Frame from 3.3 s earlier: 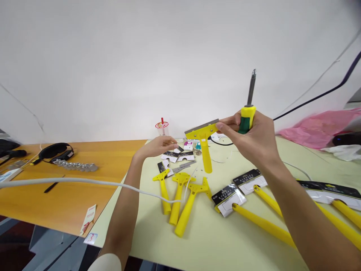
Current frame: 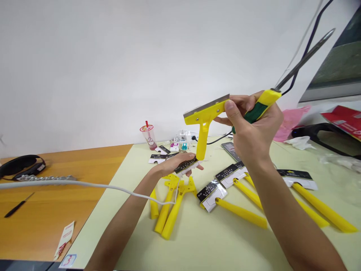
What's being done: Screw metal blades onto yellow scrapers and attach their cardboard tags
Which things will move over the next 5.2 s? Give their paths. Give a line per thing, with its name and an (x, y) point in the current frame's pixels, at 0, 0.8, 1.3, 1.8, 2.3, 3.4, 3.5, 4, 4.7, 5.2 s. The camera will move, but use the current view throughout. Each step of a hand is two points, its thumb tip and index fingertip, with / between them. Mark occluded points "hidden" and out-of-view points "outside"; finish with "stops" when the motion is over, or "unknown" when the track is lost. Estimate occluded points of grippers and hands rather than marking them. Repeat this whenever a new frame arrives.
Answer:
yellow and green screwdriver: (274, 93) (280, 91) (279, 90) (277, 92) (277, 92) (240, 109) (237, 110) (232, 110) (233, 112) (218, 115)
yellow scraper with fitted blade: (204, 130) (208, 127) (209, 127) (208, 129) (207, 128) (190, 139) (190, 140) (191, 141) (186, 141) (173, 149)
black and white cardboard tag: (187, 165) (190, 161) (190, 158) (187, 162) (190, 162) (188, 153) (187, 152) (191, 143) (187, 136) (169, 137)
left hand: (195, 154)/(202, 160) (196, 165)/(199, 157) (195, 156)/(197, 156) (189, 157)/(198, 156) (192, 154)/(196, 153) (182, 137)/(194, 144) (179, 135)/(192, 143) (159, 129)/(186, 135) (183, 136)/(183, 135) (177, 138)/(185, 135)
right hand: (226, 102)/(236, 107) (228, 101)/(250, 109) (226, 102)/(249, 109) (225, 103)/(247, 111) (226, 103)/(247, 112) (203, 116)/(223, 126) (203, 117)/(222, 126) (203, 115)/(219, 125) (204, 115)/(219, 127) (193, 120)/(208, 131)

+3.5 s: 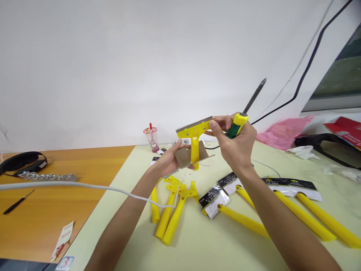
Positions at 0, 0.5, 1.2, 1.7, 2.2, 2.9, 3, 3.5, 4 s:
yellow and green screwdriver: (243, 116) (237, 116) (238, 118) (223, 120) (208, 132) (208, 128) (211, 126) (226, 118) (222, 119)
yellow scraper with fitted blade: (195, 143) (195, 145) (190, 144) (177, 152) (175, 156) (175, 156) (177, 157) (189, 144) (188, 142)
black and white cardboard tag: (190, 156) (195, 147) (191, 140) (173, 140) (168, 152) (175, 147) (176, 148) (194, 131) (189, 145)
left hand: (183, 138)/(195, 147) (164, 131)/(190, 138) (188, 140)/(187, 139) (181, 141)/(189, 139) (179, 150)/(192, 163) (180, 153)/(185, 174) (183, 155)/(187, 175) (182, 140)/(186, 139) (196, 150)/(199, 151)
right hand: (208, 121)/(226, 131) (208, 120)/(223, 131) (209, 120)/(223, 132) (199, 124)/(213, 135) (186, 142)/(187, 137) (190, 136)/(195, 139) (190, 135)/(195, 137) (203, 127)/(216, 132) (201, 123)/(201, 128)

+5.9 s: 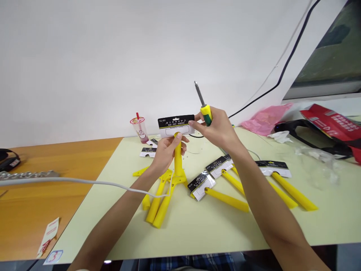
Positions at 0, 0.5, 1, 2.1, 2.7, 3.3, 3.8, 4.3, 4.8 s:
yellow and green screwdriver: (205, 108) (206, 112) (225, 158) (233, 186) (241, 179) (266, 182) (250, 185) (186, 162) (190, 164)
yellow scraper with fitted blade: (178, 145) (182, 150) (193, 178) (225, 203) (227, 202) (255, 206) (257, 210) stops
black and white cardboard tag: (176, 126) (183, 132) (192, 156) (211, 182) (213, 181) (237, 182) (234, 186) stops
tagged yellow scraper: (219, 196) (219, 196) (219, 196) (230, 194) (240, 198) (265, 201) (266, 204) stops
tagged yellow scraper: (233, 181) (233, 181) (233, 181) (233, 181) (239, 179) (259, 175) stops
tagged yellow scraper: (236, 172) (236, 172) (236, 172) (236, 172) (236, 172) (267, 172) (262, 170) stops
left hand: (184, 133)/(185, 140) (190, 137)/(191, 136) (195, 158)/(191, 155) (211, 182)/(209, 173) (212, 184)/(214, 177) (235, 183)/(235, 175) (157, 165)/(157, 164) (150, 173)/(150, 168) (151, 169)/(150, 165)
right hand: (191, 122)/(200, 122) (190, 133)/(206, 127) (211, 162)/(223, 171) (226, 193)/(229, 193) (230, 191)/(231, 183) (251, 191)/(254, 181) (233, 187)/(237, 188) (174, 166)/(184, 170) (179, 166)/(188, 173)

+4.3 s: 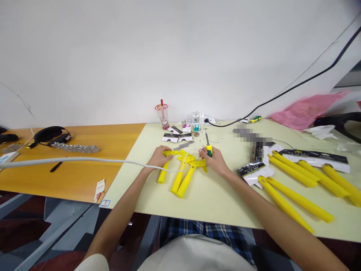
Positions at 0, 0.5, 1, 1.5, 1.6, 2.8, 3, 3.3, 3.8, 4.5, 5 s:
yellow and green screwdriver: (209, 147) (212, 149) (214, 148) (222, 143) (223, 143) (226, 144) (225, 145) (225, 144) (218, 150) (252, 131) (247, 129)
yellow scraper body: (165, 165) (168, 164) (165, 153) (209, 142) (213, 143) (218, 149) (218, 149) (218, 149) (219, 163) (214, 164) (214, 164)
small yellow clamp plate: hidden hidden hidden hidden hidden hidden hidden hidden hidden (180, 141) (151, 107)
left hand: (172, 155)/(171, 151) (174, 151)/(172, 148) (167, 135)/(168, 134) (208, 123)/(209, 123) (212, 125)/(211, 125) (184, 152)/(178, 151) (183, 148)/(177, 149) (186, 153)/(179, 150) (181, 147)/(181, 146) (184, 145)/(179, 144) (164, 101)/(163, 106)
right hand: (198, 149)/(206, 155) (201, 150)/(209, 157) (204, 148)/(207, 157) (212, 144)/(216, 150) (210, 147)/(217, 150) (212, 146)/(220, 148) (212, 146)/(219, 148) (212, 145)/(219, 148) (212, 153)/(217, 156) (242, 137)/(253, 138) (240, 135)/(247, 133)

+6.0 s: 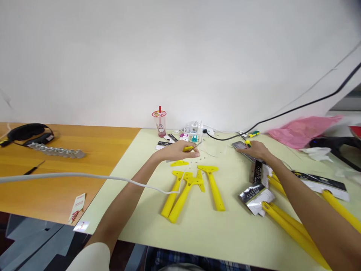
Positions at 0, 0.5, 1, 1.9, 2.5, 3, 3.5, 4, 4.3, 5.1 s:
yellow and green screwdriver: (247, 142) (248, 142) (240, 166) (229, 169) (231, 169) (232, 170) (235, 170) (231, 170) stops
yellow scraper body: (213, 184) (213, 184) (222, 178) (220, 168) (222, 171) (227, 186) (230, 188) stops
small yellow clamp plate: (188, 148) (208, 162) (206, 158) (202, 140) (203, 146) (211, 156) (218, 155) (217, 168) stops
thin metal blade: (196, 145) (215, 162) (212, 159) (208, 139) (214, 150) (221, 161) (217, 165) hidden hidden hidden
left hand: (202, 156)/(198, 157) (212, 175)/(209, 165) (211, 172)/(201, 163) (211, 142)/(204, 148) (212, 148)/(207, 151) (223, 161)/(211, 163) (223, 154)/(220, 160) (226, 164)/(226, 163) (224, 162)/(223, 164) (216, 165)/(216, 165)
right hand: (237, 149)/(247, 150) (238, 150)/(249, 150) (229, 169)/(232, 166) (216, 168)/(224, 176) (214, 170)/(226, 175) (222, 165)/(223, 170) (221, 164)/(221, 169) (220, 165)/(218, 170) (217, 167)/(216, 174) (218, 166)/(217, 174)

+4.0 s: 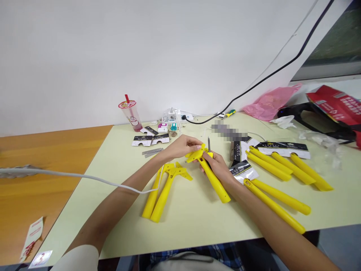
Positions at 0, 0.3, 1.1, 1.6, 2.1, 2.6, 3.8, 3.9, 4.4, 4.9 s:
thin metal blade: hidden hidden hidden hidden (191, 145) (190, 144) (195, 144) (197, 145) (197, 149) (197, 149)
left hand: (204, 148)/(204, 147) (202, 146)/(202, 149) (195, 150)/(196, 151) (190, 156)/(189, 154) (198, 147)/(196, 146) (198, 143)/(194, 144) (198, 145)/(198, 142) (200, 146)/(199, 143) (202, 149)/(203, 145) (202, 149)/(204, 146)

